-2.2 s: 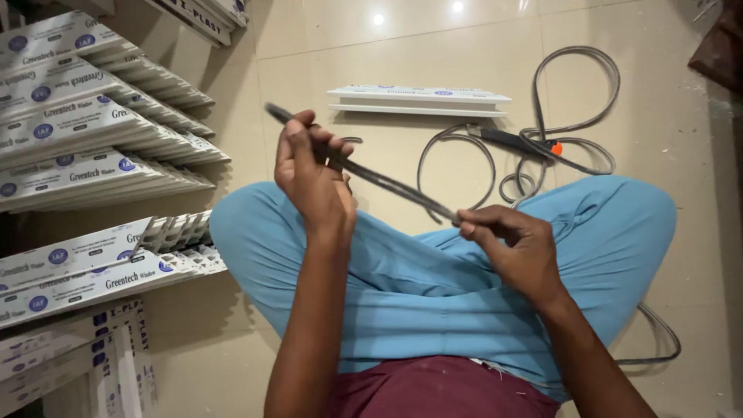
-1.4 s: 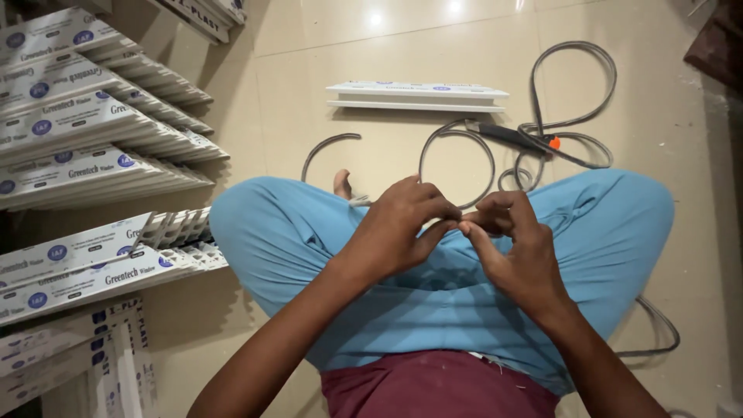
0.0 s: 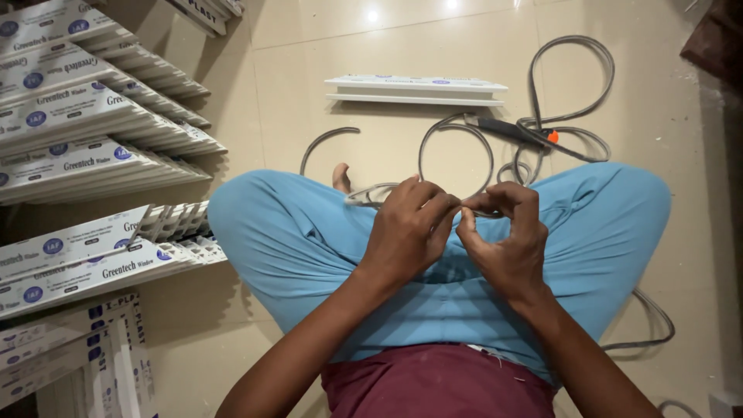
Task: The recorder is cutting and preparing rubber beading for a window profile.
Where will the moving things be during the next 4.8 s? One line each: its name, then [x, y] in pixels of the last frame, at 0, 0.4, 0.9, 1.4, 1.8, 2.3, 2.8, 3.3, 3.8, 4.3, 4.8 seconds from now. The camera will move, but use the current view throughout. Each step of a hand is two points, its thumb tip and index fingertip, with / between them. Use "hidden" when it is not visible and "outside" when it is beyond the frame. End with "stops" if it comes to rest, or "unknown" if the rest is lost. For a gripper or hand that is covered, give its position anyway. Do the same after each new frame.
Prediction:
black and orange utility knife: [512, 130] [512, 130] [512, 130] [512, 130] [512, 130] [494, 141] [493, 163] [478, 166] [446, 133] [461, 142] [473, 149]
long grey rubber beading: [461, 206] [457, 205] [465, 215] [470, 194] [468, 167] [449, 191] [449, 192] [454, 201] [410, 196] [560, 172] [560, 172]
short curved rubber beading piece: [371, 190] [371, 190] [371, 190] [371, 190] [363, 186] [355, 181] [352, 178] [356, 181] [354, 168] [352, 150] [352, 150]
short curved rubber beading piece: hidden hidden hidden hidden hidden hidden hidden hidden hidden [443, 219] [421, 183]
left hand: [451, 217]/[454, 205] [446, 204]/[449, 198] [461, 217]/[455, 207] [463, 205]/[466, 190] [462, 174]/[468, 165] [436, 161]/[448, 161] [438, 157]/[448, 158] [444, 164]/[448, 168] [405, 136]/[410, 143] [414, 164]/[418, 168] [430, 149]/[445, 146]
right hand: [462, 212]/[492, 188] [474, 217]/[498, 186] [471, 225]/[500, 192] [474, 193]/[492, 177] [475, 166]/[489, 157] [503, 156]/[502, 132] [503, 173]/[499, 148] [492, 181]/[487, 158] [445, 142]/[457, 120] [609, 70]/[617, 51] [468, 150]/[470, 131]

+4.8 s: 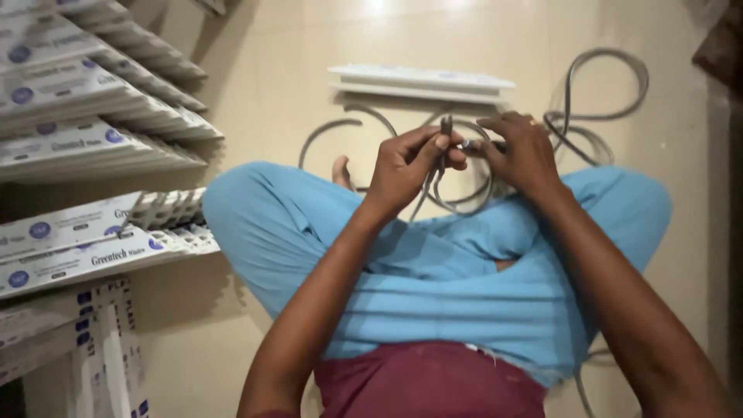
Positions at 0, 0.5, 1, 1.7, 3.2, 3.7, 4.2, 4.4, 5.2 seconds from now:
black and orange utility knife: [481, 146] [499, 145] stops
long grey rubber beading: [557, 128] [455, 161] [416, 149] [452, 177] [465, 186] [472, 181] [478, 170] [480, 176] [467, 193]
short curved rubber beading piece: [432, 174] [428, 128] [378, 122] hidden [365, 189] [366, 184] [373, 157] stops
left hand: [443, 141]/[457, 139] [410, 73]/[429, 62] [314, 63]/[327, 50] [432, 158]/[437, 117] [454, 188]/[456, 185] [448, 193]/[463, 177] [470, 177]/[470, 168] [467, 173]/[469, 162] [468, 184]/[461, 178]
right hand: [476, 147]/[479, 129] [461, 171]/[462, 160] [467, 186]/[462, 171] [466, 186]/[463, 176] [472, 188]/[477, 164] [479, 183]/[484, 158] [482, 178]/[490, 155] [489, 179]/[495, 157] [474, 190]/[477, 181]

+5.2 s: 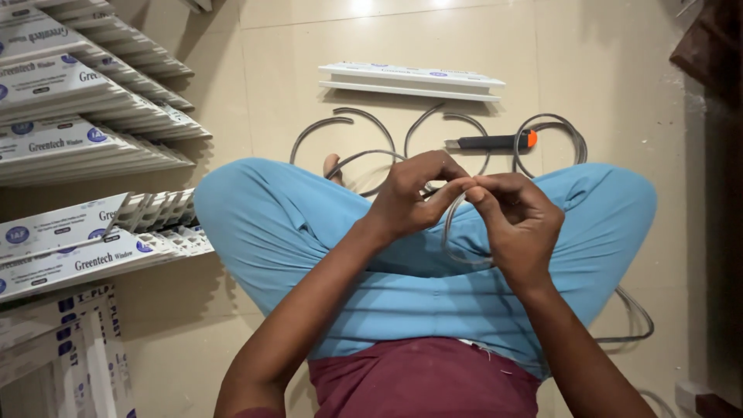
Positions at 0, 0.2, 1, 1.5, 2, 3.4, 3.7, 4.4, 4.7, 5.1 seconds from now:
black and orange utility knife: [492, 142] [492, 142] [468, 147] [495, 121] [472, 152] [650, 63] [508, 136] stops
long grey rubber beading: [464, 193] [462, 189] [425, 204] [426, 198] [425, 203] [424, 202] [562, 135] [413, 158] [412, 157] [440, 172]
short curved rubber beading piece: [367, 152] [368, 153] [359, 159] [353, 166] [356, 162] [356, 159] [417, 210] [376, 127] [374, 129] [374, 138]
left hand: [468, 186]/[460, 179] [461, 185]/[461, 182] [440, 155]/[449, 165] [420, 139]/[436, 152] [429, 145]/[433, 152] [432, 148]/[443, 156] [401, 129]/[420, 131] [334, 79]/[356, 71] [317, 78]/[340, 71] [327, 94]/[264, 81]
right hand: [474, 192]/[476, 183] [475, 187]/[475, 180] [472, 143]/[474, 126] [485, 139]/[492, 119] [482, 167]/[476, 139] [627, 94]/[639, 70] [477, 146]/[487, 122] [456, 191]/[451, 186] [462, 191]/[460, 184] [470, 192]/[463, 179]

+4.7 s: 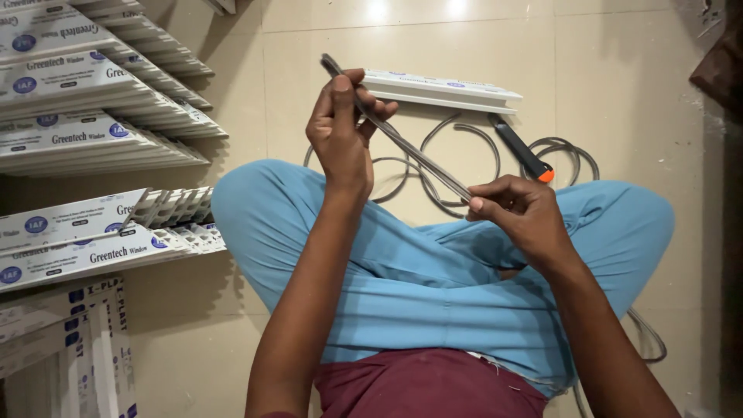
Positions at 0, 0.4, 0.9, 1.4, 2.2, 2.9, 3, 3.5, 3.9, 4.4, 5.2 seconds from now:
long grey rubber beading: [427, 164] [452, 180] [487, 201] [487, 199] [492, 193] [493, 192] [493, 191] [499, 184] [498, 184] [497, 181] [485, 192]
short curved rubber beading piece: [392, 134] [389, 143] [389, 169] [384, 179] [385, 184] [379, 184] [378, 184] [385, 168] [386, 164] [383, 163] [380, 158]
left hand: [340, 80]/[363, 75] [348, 96]/[286, 80] [474, 205]/[489, 192] [478, 200]/[480, 198] [478, 196]/[470, 198] [476, 197]/[470, 199] [477, 196]/[470, 198] [490, 193]/[495, 171] [484, 191]/[490, 180] stops
right hand: [476, 200]/[473, 193] [483, 202]/[476, 188] [497, 202]/[498, 197] [498, 203]/[502, 191] [508, 196]/[512, 182] [508, 195]/[508, 185] [509, 194]/[507, 184] [512, 189]/[514, 177] [503, 187]/[510, 175] [499, 187]/[506, 175] [493, 194]/[507, 177]

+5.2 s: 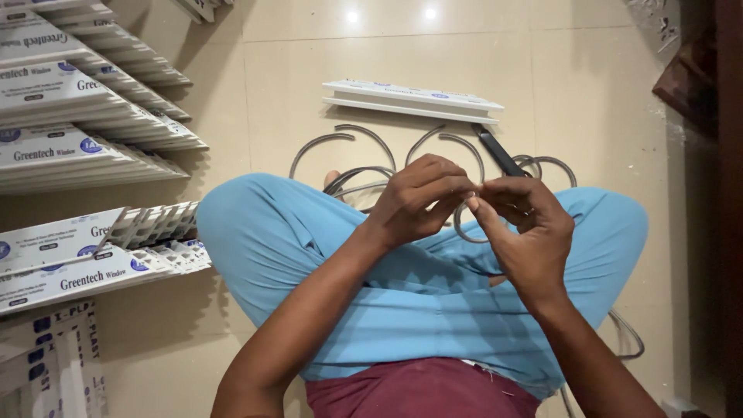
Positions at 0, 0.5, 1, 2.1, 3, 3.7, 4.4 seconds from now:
black and orange utility knife: [497, 152] [497, 152] [497, 152] [497, 152] [511, 180] [487, 175] [551, 155]
long grey rubber beading: [467, 200] [462, 203] [459, 204] [446, 214] [455, 208] [454, 217] [497, 212]
left hand: [468, 198]/[472, 188] [464, 195]/[463, 186] [460, 200]/[460, 192] [448, 173]/[452, 181] [446, 165]/[454, 175] [454, 177]/[455, 185] [441, 158]/[448, 153]
right hand: [475, 203]/[488, 185] [473, 199]/[485, 180] [469, 200]/[485, 184] [518, 139]/[530, 123] [514, 193]/[517, 167] [494, 188]/[495, 166] [550, 169]/[543, 151]

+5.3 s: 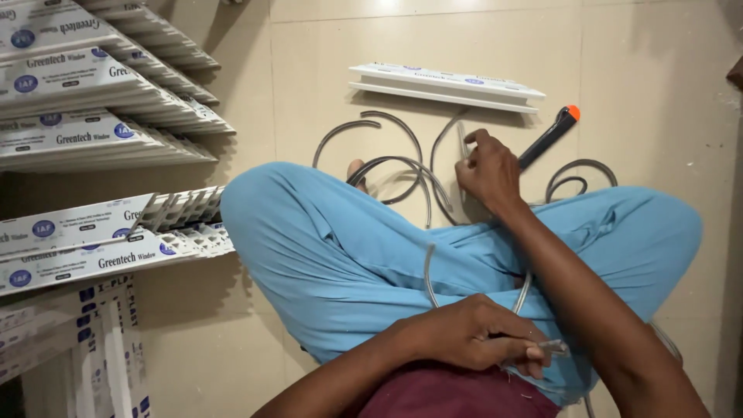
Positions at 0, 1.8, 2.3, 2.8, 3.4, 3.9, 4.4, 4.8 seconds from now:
long grey rubber beading: [525, 288] [547, 241] [547, 240] [550, 242] [546, 238] [553, 245] [551, 266] [555, 250]
short curved rubber beading piece: [332, 132] [332, 132] [332, 132] [332, 132] [345, 129] [382, 60] [351, 59] [351, 59]
left hand: [534, 351]/[542, 362] [545, 295]/[542, 310] [547, 296]/[542, 311] [550, 301]/[550, 315] [542, 310]/[539, 318] [539, 307]/[535, 313] [537, 299]/[530, 308] [536, 262]/[535, 274]

